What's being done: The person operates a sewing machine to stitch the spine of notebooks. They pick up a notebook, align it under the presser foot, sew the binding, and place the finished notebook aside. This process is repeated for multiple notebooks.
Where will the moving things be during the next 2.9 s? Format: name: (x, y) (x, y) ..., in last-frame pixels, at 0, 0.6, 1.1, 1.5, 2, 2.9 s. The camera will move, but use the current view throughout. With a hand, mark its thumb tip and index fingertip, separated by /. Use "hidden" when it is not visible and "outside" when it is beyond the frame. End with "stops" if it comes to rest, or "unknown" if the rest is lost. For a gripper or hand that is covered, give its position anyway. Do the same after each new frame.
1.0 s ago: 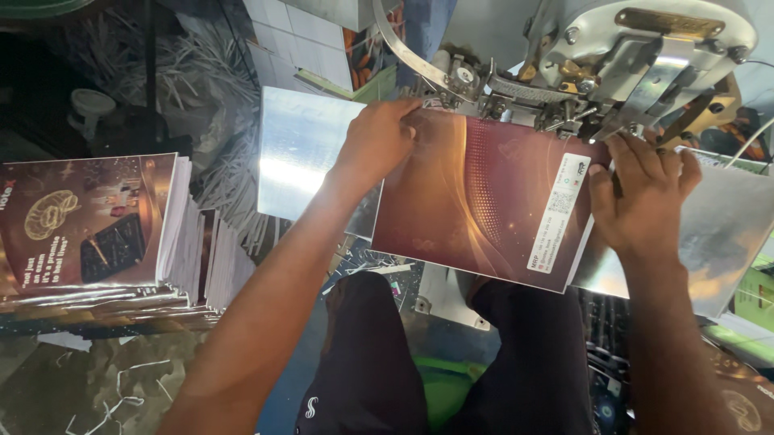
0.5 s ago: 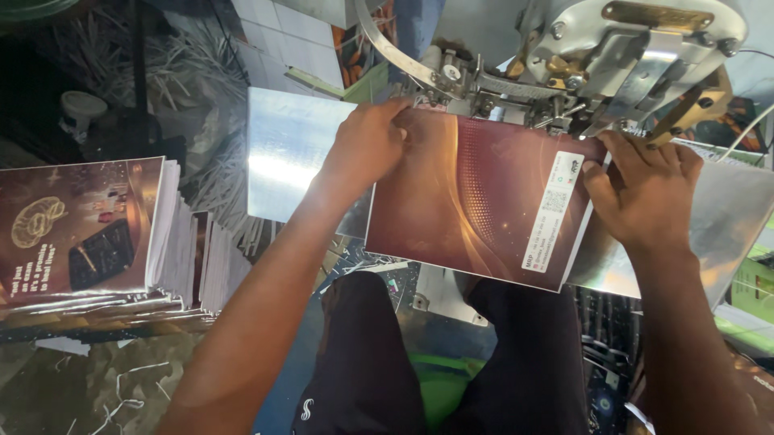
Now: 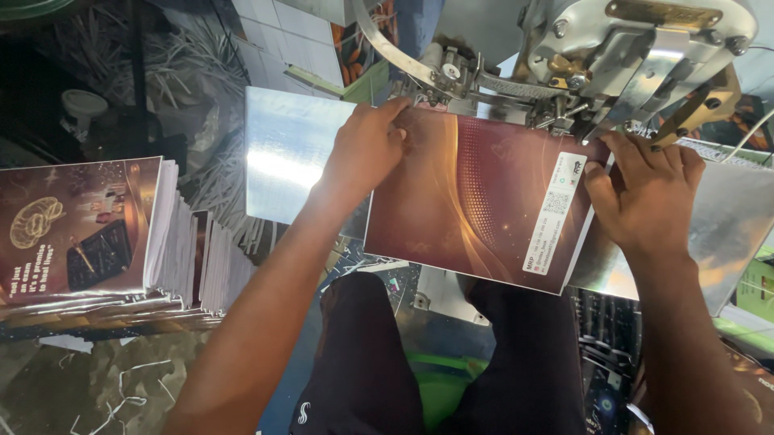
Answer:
maroon and gold notebook with white label: (484, 199) (515, 205) (544, 215) (560, 220) (577, 226) (645, 240)
left hand: (399, 134)/(405, 96) (431, 158)/(443, 135) (462, 170)/(472, 144) (474, 173)/(487, 142) (489, 178)/(507, 151) (544, 193)/(563, 164)
right hand: (597, 171)/(611, 146) (595, 179)/(604, 139) (623, 189)/(638, 160) (648, 192)/(668, 177) (629, 177)/(657, 165) (597, 182)/(626, 149)

